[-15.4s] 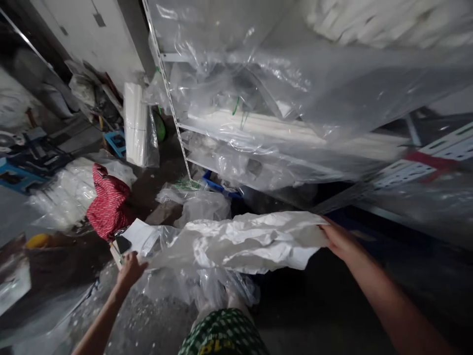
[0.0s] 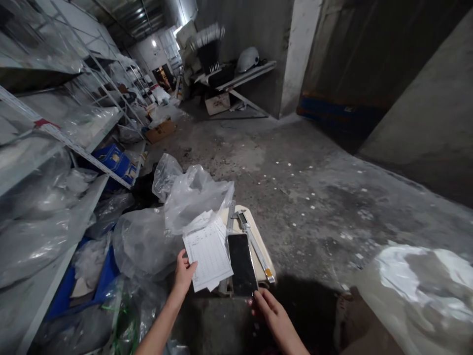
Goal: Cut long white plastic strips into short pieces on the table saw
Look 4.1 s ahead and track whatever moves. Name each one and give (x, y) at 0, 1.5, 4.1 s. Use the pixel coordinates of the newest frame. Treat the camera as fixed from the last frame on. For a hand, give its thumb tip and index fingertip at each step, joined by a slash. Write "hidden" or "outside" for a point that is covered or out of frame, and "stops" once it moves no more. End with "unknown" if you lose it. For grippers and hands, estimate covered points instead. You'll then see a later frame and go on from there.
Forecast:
steel ruler: (230, 223) (228, 241) hidden
left hand: (198, 259)/(187, 250) (231, 193)/(230, 195) unknown
right hand: (253, 290)/(251, 301) (267, 290)/(266, 292) unknown

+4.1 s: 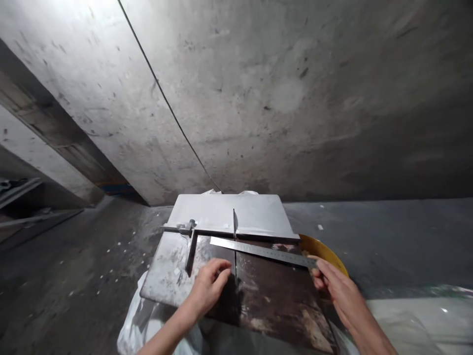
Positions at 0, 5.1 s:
left hand: (228, 269)/(230, 265) (252, 272)/(238, 243)
right hand: (316, 261)/(311, 260) (307, 244)/(306, 255)

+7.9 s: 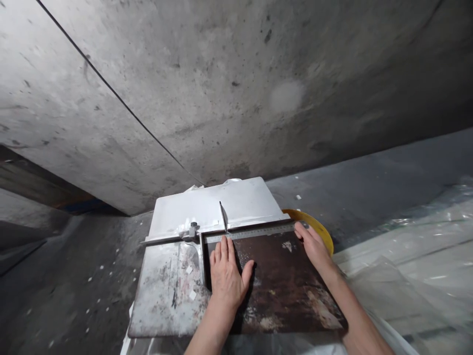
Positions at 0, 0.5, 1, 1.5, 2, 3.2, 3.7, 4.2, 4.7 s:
right hand: (296, 223)/(302, 237) (295, 222)/(303, 236) (296, 223)/(303, 237) (296, 223)/(303, 237) (297, 223)/(298, 233) (302, 226)/(308, 237) (296, 226)/(300, 236) (301, 225)/(302, 230) (239, 234)/(237, 226)

